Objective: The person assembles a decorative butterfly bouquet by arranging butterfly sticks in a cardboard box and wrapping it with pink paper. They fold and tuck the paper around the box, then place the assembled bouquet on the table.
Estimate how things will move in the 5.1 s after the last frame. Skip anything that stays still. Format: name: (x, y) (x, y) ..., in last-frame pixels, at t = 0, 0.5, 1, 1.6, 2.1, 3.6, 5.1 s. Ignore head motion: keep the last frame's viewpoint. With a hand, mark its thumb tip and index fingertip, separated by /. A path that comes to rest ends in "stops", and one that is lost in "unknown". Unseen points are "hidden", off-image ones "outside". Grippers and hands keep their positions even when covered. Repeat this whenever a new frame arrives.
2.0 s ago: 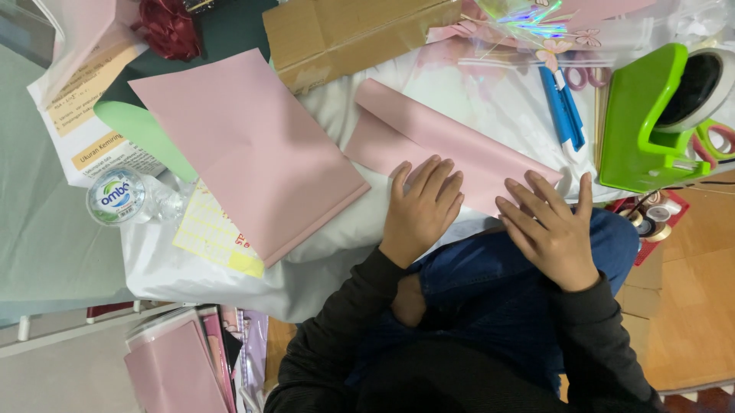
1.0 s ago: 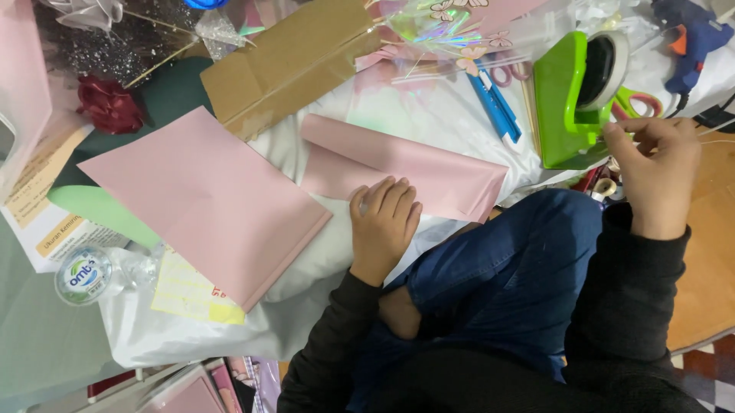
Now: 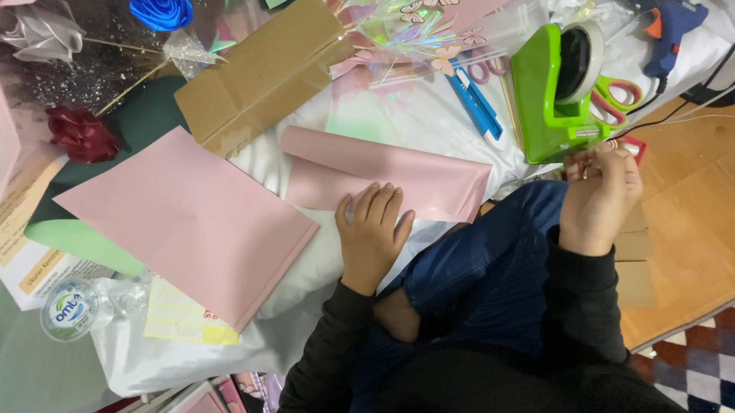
folded pink wrapping paper: (385, 173) (384, 173) (381, 173) (369, 170) (373, 165) (378, 160) (381, 161)
piece of clear tape: (595, 145) (585, 148) (579, 146) (423, 191) (404, 189) hidden hidden
left hand: (410, 210)/(400, 194) (411, 209)/(400, 194) (410, 208)/(393, 181) (409, 207)/(385, 173) (410, 207)/(387, 173) (411, 204)/(397, 183) (410, 204)/(395, 184)
right hand: (599, 149)/(603, 180) (595, 151)/(597, 180) (583, 154)/(582, 174) (431, 193)/(432, 195) (406, 185)/(411, 190) (412, 184)/(425, 187) (441, 175)/(475, 182)

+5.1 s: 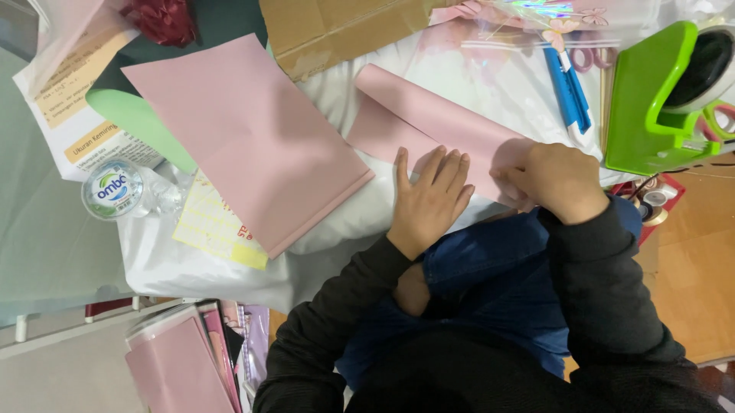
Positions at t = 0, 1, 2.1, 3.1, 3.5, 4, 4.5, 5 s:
folded pink wrapping paper: (450, 132) (571, 174) outside (619, 96) (611, 111) (613, 125) (609, 127) (594, 128)
butterfly bouquet in cardboard box: (385, 17) outside outside (446, 184) (443, 198) (445, 203) stops
left hand: (473, 182)/(465, 158) (417, 27)/outside (583, 49)/outside (451, 257)/(406, 226) (447, 262)/(421, 224) (445, 268)/(432, 231) (439, 273)/(432, 243) (447, 268)/(436, 240)
right hand: (506, 163)/(537, 179) (589, 240)/(593, 234) (638, 179)/(659, 168) (513, 205)/(526, 201) (500, 218)/(511, 226) (482, 225)/(501, 206) (489, 226)/(496, 216) (501, 243)/(508, 226)

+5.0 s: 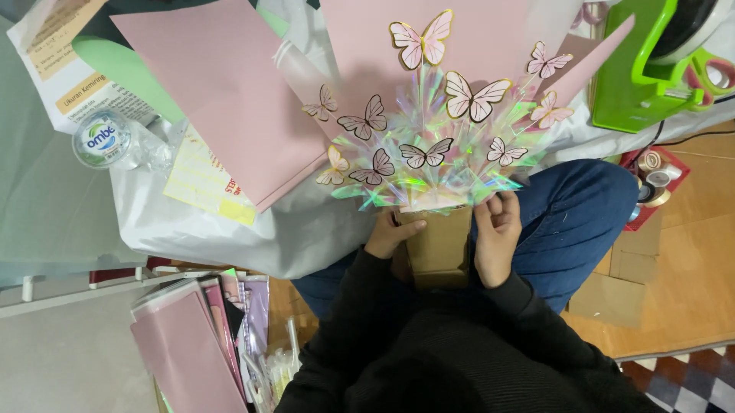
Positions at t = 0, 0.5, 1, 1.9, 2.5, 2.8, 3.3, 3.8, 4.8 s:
folded pink wrapping paper: (578, 76) (573, 75) (578, 59) (571, 57) (564, 82) (598, 86) (550, 65) (514, 55) (536, 27)
butterfly bouquet in cardboard box: (432, 163) (433, 163) (433, 162) (435, 166) (417, 165) (429, 156) (423, 142) (401, 132) (404, 114)
left hand: (430, 225)/(420, 198) (431, 227)/(420, 197) (433, 225)/(422, 194) (438, 225)/(427, 197) (429, 234)/(421, 218) (431, 230)/(429, 215) (427, 222)/(415, 205) (405, 208)/(369, 183) (418, 197)/(374, 173)
right hand: (483, 198)/(492, 182) (480, 207)/(487, 190) (478, 211)/(484, 198) (476, 199)/(482, 197) (463, 227)/(481, 203) (473, 247)/(503, 206) (452, 228)/(474, 184) (437, 213)/(447, 171) (438, 203)/(460, 155)

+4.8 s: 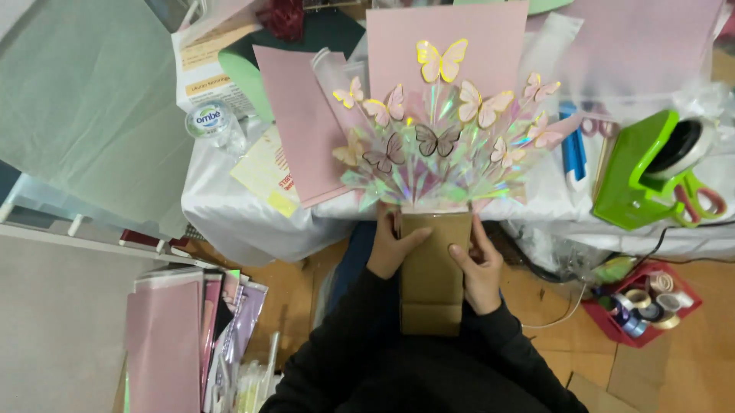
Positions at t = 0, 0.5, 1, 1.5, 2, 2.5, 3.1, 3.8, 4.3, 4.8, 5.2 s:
folded pink wrapping paper: (551, 134) (590, 155) (579, 177) (573, 160) (579, 147) (605, 147) (541, 180) (542, 190) (527, 184) (508, 195) (506, 189)
butterfly bouquet in cardboard box: (436, 170) (449, 193) (447, 204) (442, 202) (448, 201) (464, 193) (494, 292) (489, 289) (486, 283) (464, 297) (460, 300)
left hand: (431, 236)/(400, 209) (437, 264)/(432, 233) (428, 269)/(421, 243) (433, 262)/(422, 232) (445, 270)/(439, 241) (455, 260)/(440, 221) (387, 151)/(396, 135) (502, 161)/(506, 156) (488, 147)/(495, 156) (526, 170)/(519, 150) (520, 169)/(495, 147)
right hand: (446, 248)/(473, 215) (450, 273)/(483, 241) (446, 278)/(478, 250) (449, 276)/(481, 248) (461, 274)/(492, 240) (459, 277)/(502, 235) (575, 350)/(559, 293) (553, 353)/(541, 301) (548, 346)/(538, 296) (535, 358)/(523, 305) (533, 362)/(522, 309)

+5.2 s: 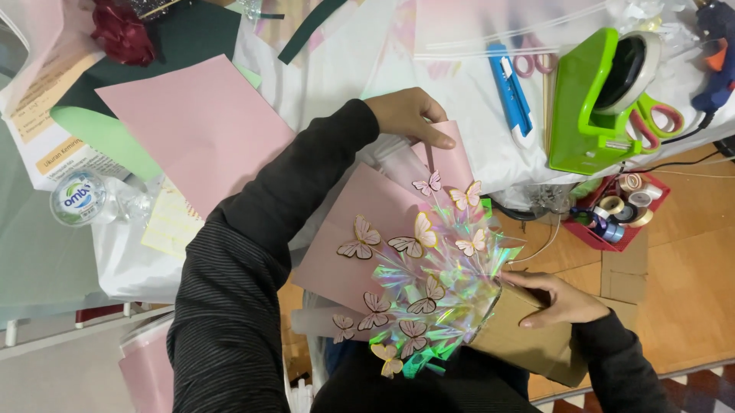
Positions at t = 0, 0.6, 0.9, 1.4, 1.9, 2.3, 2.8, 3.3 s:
folded pink wrapping paper: (448, 164) (456, 150) (466, 143) (553, 100) (625, 81) (600, 112) (576, 115) (564, 117)
butterfly bouquet in cardboard box: (436, 285) (445, 264) (444, 261) (467, 227) (435, 174) (429, 189) (417, 201) (411, 201)
left hand: (453, 147)/(419, 128) (445, 131)/(430, 129) (421, 125)/(424, 106) (387, 79)/(389, 35) (393, 284)/(357, 233) (412, 273)/(400, 241) (418, 284)/(408, 252) (408, 278)/(403, 238)
right hand: (522, 328)/(499, 276) (519, 317)/(505, 259) (510, 325)/(496, 265) (518, 299)/(523, 243) (440, 265)/(477, 219) (432, 279)/(469, 235) (428, 281)/(460, 245) (426, 282)/(456, 245)

